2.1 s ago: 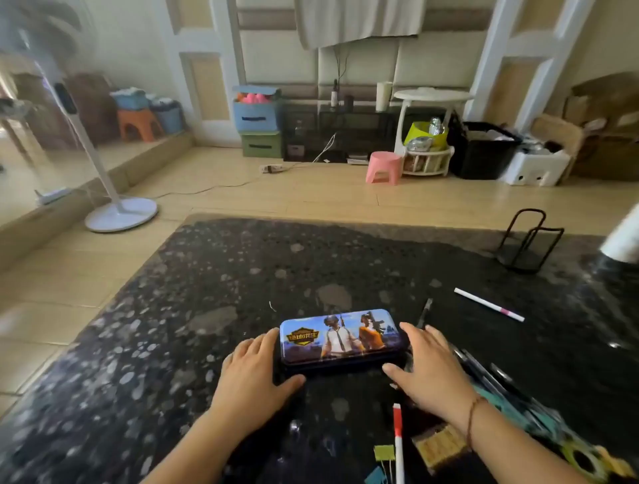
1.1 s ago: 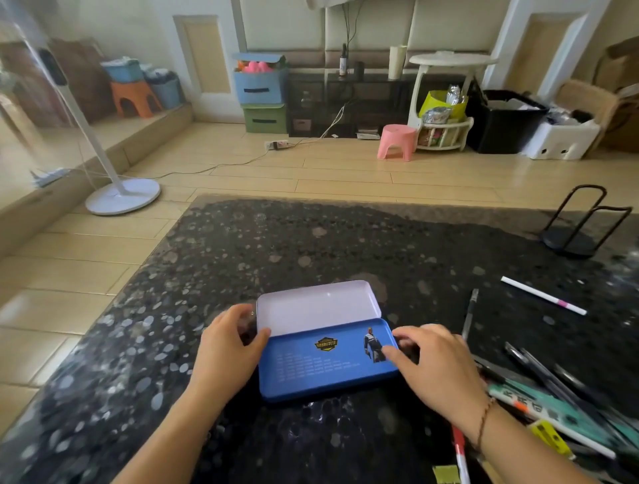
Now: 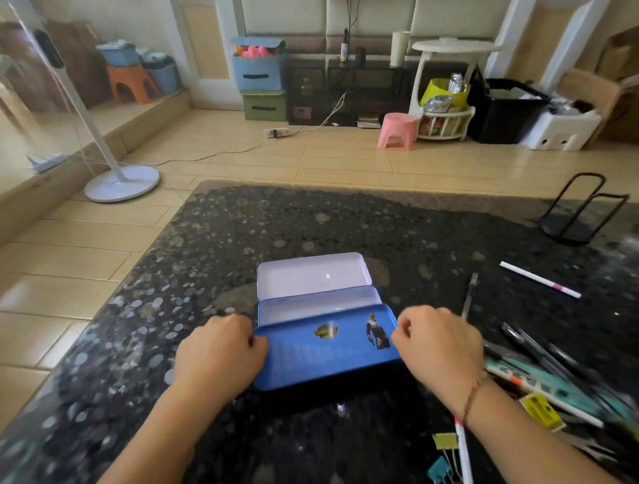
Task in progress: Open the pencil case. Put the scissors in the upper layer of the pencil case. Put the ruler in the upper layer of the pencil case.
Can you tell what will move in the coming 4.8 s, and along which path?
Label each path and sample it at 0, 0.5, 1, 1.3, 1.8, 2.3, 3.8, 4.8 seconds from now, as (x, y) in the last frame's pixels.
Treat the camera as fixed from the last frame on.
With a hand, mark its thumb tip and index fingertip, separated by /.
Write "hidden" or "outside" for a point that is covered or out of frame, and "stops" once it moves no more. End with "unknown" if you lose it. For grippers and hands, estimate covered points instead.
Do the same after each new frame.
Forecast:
blue inner tray: (327, 346) (348, 384) (356, 390) stops
black-handled scissors: (591, 451) (591, 451) (591, 451) (608, 464) outside (382, 330) (330, 339) (330, 339)
teal ruler in plastic sleeve: (539, 381) (539, 381) (539, 381) (539, 381) (539, 381) (539, 381) (537, 381) (544, 400)
left hand: (251, 332)/(237, 348) (351, 427)/(340, 347) (373, 373)/(344, 316) (371, 389)/(337, 329) (431, 388)/(410, 333) (355, 333)/(363, 314) (507, 398)/(494, 376) (496, 368)/(465, 341)
right hand: (402, 318)/(409, 330) (438, 435)/(440, 416) (569, 466)/(557, 431) (586, 464)/(598, 455) outside (440, 317)/(441, 310) (587, 410)/(570, 385) (611, 402)/(604, 389)

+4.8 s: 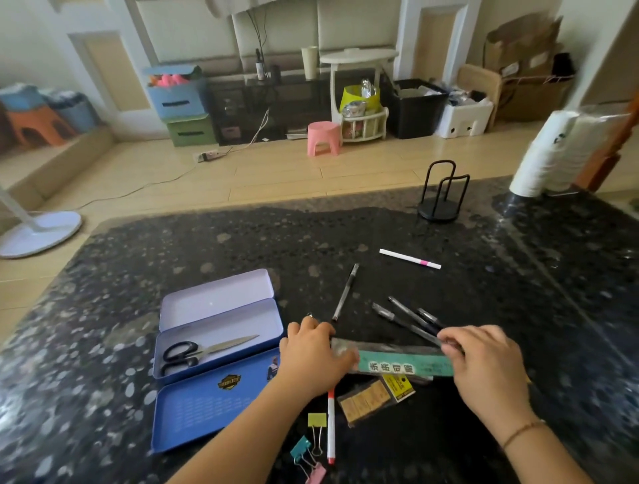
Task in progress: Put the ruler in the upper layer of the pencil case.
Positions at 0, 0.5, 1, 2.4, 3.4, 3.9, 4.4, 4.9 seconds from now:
black-handled scissors: (201, 352) (201, 352) (199, 351) (181, 326) (207, 345) (207, 345) (203, 345) (190, 346)
teal ruler in plastic sleeve: (394, 363) (373, 377) (336, 334) (235, 328) (241, 332) (245, 325) (228, 327) (228, 327)
left hand: (353, 345)/(335, 327) (348, 351)/(345, 351) (177, 354)/(191, 338) (168, 344)/(166, 312) (167, 347)/(165, 323) (168, 338)/(171, 323) (163, 337)/(164, 322) (171, 341)/(163, 318)
right hand: (444, 353)/(437, 343) (382, 384)/(385, 365) (337, 343)/(351, 332) (281, 308)/(285, 307) (260, 320)/(270, 307) (261, 312)/(272, 300) (207, 344)/(207, 336) (222, 332)/(222, 319)

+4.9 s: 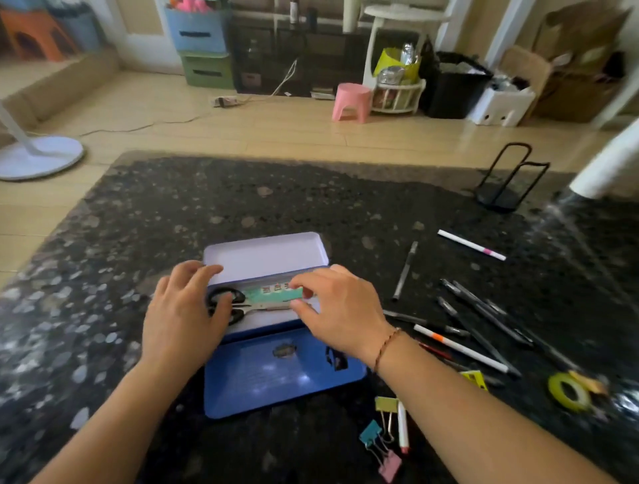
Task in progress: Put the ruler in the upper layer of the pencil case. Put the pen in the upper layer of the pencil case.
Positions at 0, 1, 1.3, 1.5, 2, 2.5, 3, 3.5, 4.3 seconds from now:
white pen with orange band: (460, 348) (432, 348) (412, 339) (419, 343) (403, 336) (273, 322) (283, 309) stops
white marker with red cap: (402, 424) (402, 424) (402, 424) (402, 424) (402, 424) (402, 424) (402, 424) (402, 424) (410, 383)
left hand: (225, 298)/(216, 272) (451, 344)/(455, 339) (414, 323)/(416, 322) (423, 336)/(420, 326) (412, 333)/(403, 333) (247, 327)/(246, 312) (247, 336)/(246, 324) (322, 335)/(314, 322) (395, 367)/(397, 365)
right hand: (292, 297)/(288, 282) (528, 357)/(530, 347) (512, 373)/(511, 351) (497, 363)/(490, 346) (468, 345)/(467, 337) (309, 301)/(290, 298) (420, 318)/(411, 295) (536, 375)/(530, 364) (424, 407)/(421, 392)

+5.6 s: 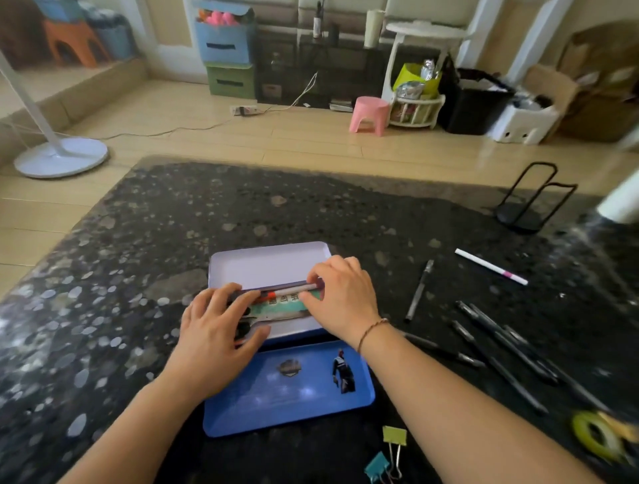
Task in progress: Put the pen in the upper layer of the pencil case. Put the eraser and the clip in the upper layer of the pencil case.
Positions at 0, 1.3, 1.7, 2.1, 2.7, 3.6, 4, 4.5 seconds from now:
white pen with pink band: (491, 266) (280, 328) (282, 332) (298, 332) stops
eraser pack with yellow label: (462, 424) (462, 424) (462, 424) (462, 424) (481, 426) (472, 430) (344, 334) (296, 302)
left hand: (265, 325)/(255, 293) (246, 338)/(252, 326) (262, 353)/(263, 332) (269, 358)/(269, 333) (529, 475)/(526, 434) (465, 450)/(465, 417) (322, 346)/(312, 315) (269, 332)/(265, 317)
right hand: (302, 290)/(309, 282) (313, 309)/(306, 314) (302, 332)/(312, 329) (412, 298)/(407, 282) outside (475, 446)/(453, 394) (358, 351)/(353, 329) (302, 303)/(300, 301)

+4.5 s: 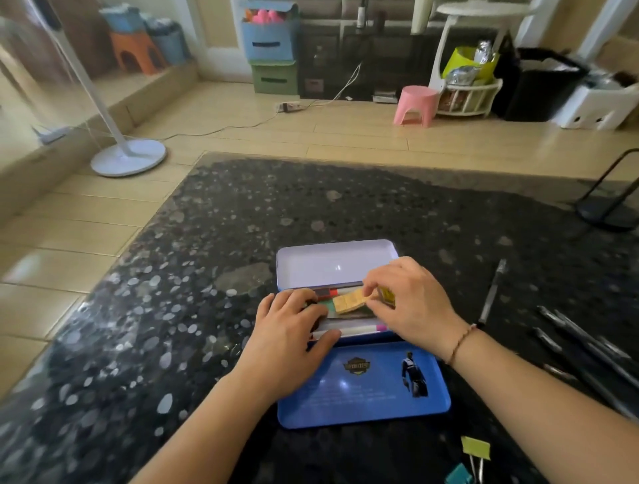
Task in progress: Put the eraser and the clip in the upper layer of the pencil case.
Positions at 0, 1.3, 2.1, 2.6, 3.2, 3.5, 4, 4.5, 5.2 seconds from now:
yellow binder clip: (476, 449) (476, 449) (476, 449) (479, 439) (398, 293) (397, 289) (401, 288) (399, 288) (387, 287)
left hand: (337, 328)/(329, 312) (337, 330)/(331, 323) (351, 342)/(345, 312) (366, 357)/(361, 327) (375, 355)/(364, 312) (380, 358)/(366, 311) (371, 351)/(372, 322) (383, 359)/(365, 312) (392, 355)/(381, 312)
right hand: (368, 301)/(365, 298) (366, 303)/(373, 308) (474, 273)/(467, 268) (486, 447)/(459, 434) (404, 287)/(392, 283) (397, 294)/(396, 280) (442, 292)/(434, 281) (390, 325)/(393, 282) (474, 294)/(467, 273)

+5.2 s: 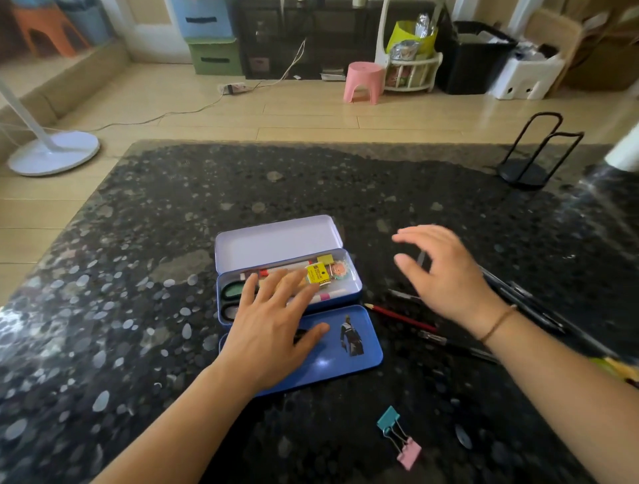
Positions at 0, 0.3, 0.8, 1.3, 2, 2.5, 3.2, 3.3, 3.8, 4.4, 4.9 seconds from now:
teal binder clip: (387, 419) (388, 424) (385, 434) (276, 294) (286, 288) (285, 296) (324, 259) (325, 260) (300, 290) (304, 285) (308, 280)
pink binder clip: (408, 453) (408, 453) (412, 456) (340, 277) (334, 285) stops
left hand: (326, 322)/(318, 284) (402, 412)/(410, 385) (399, 454)/(393, 423) (294, 300)/(283, 287) (300, 297)/(285, 285) (272, 292)/(281, 283) (274, 295)/(279, 290) (274, 294)/(280, 291) (269, 295)/(279, 291) (231, 282)/(247, 267) (273, 301)/(274, 284)
right hand: (398, 256)/(393, 238) (484, 328)/(470, 318) outside/(424, 470) (325, 271)/(333, 268) (307, 281)/(304, 268) (294, 287)/(287, 287) (327, 245)/(331, 254) (327, 247)/(335, 259) (301, 273)/(300, 272) (279, 294)/(286, 290) (303, 261)/(296, 263)

